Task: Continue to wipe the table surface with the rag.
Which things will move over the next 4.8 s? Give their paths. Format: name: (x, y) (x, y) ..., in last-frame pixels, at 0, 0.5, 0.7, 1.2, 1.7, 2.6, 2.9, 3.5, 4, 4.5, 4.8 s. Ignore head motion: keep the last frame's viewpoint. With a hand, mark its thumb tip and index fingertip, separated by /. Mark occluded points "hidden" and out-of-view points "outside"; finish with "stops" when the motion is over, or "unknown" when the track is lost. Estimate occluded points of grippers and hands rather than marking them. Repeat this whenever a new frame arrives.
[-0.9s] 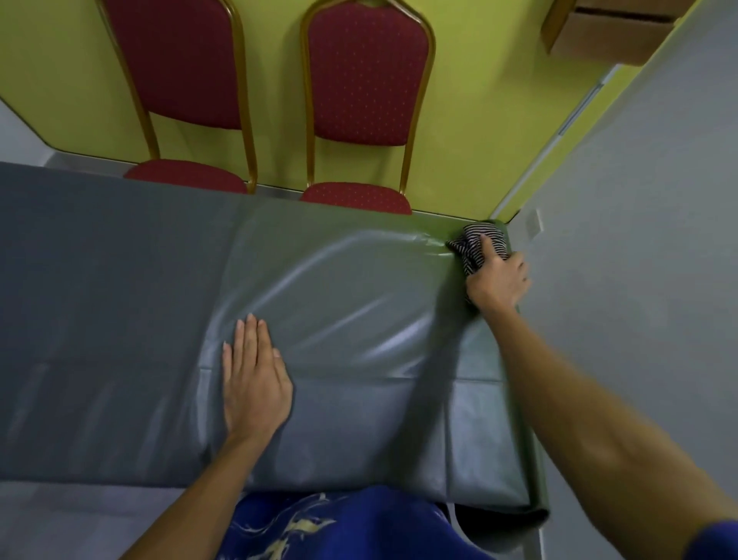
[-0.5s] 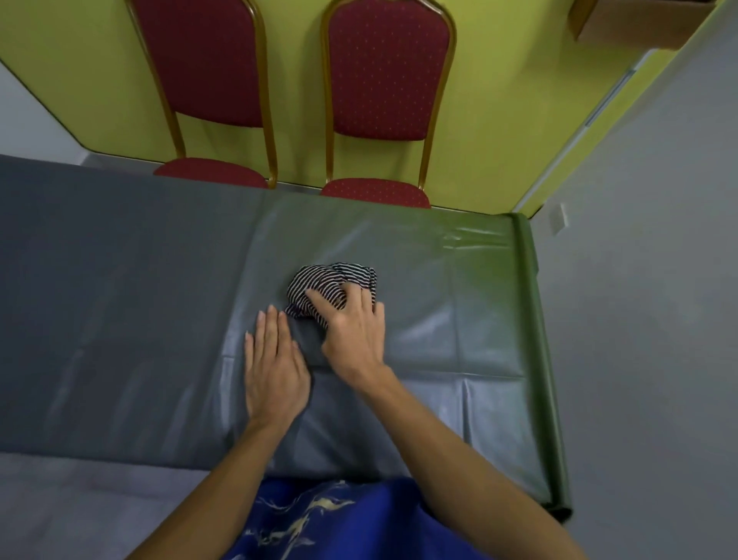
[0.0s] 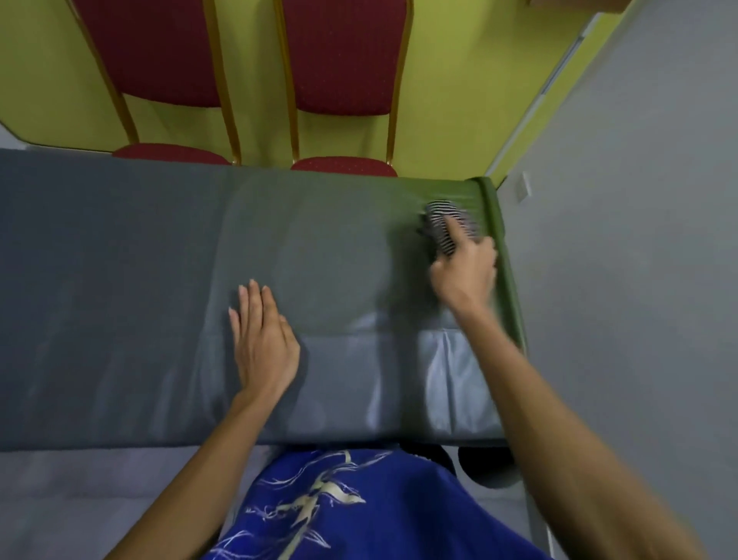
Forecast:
black and white striped rag: (449, 225) (467, 317) (476, 319) (509, 371) (395, 362) (345, 329) (253, 324) (327, 280) (291, 240) (196, 246) (243, 166)
left hand: (274, 319)/(258, 291) (304, 355)/(286, 325) (308, 357)/(285, 323) (341, 380)/(319, 343) (336, 381)/(319, 343) (232, 392)/(211, 364) (196, 387)/(174, 360) (201, 378)/(173, 357) (191, 365)/(146, 350) (186, 343)/(145, 327) (186, 344)/(144, 327)
right hand: (444, 259)/(451, 217) (485, 362)/(474, 315) (467, 364)/(468, 314) (512, 419)/(512, 364) (403, 411)/(390, 360) (368, 367)/(342, 326) (270, 361)/(246, 320) (327, 322)/(307, 281) (306, 272)/(287, 235) (230, 270)/(192, 248) (264, 180)/(242, 153)

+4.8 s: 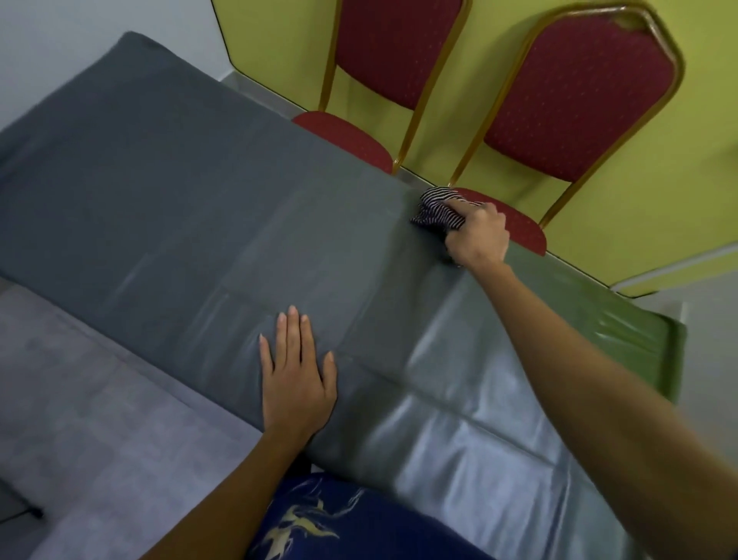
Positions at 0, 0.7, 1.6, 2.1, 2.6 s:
black and white striped rag: (444, 210) (453, 363) (393, 418) (293, 372) (301, 369)
left hand: (325, 356)/(298, 321) (315, 359)/(295, 322) (247, 374)/(236, 339) (253, 370)/(262, 327) (282, 386)/(296, 343)
right hand: (458, 233)/(450, 198) (430, 411)/(440, 359) (387, 468)/(395, 412) (300, 417)/(319, 354) (295, 404)/(324, 356)

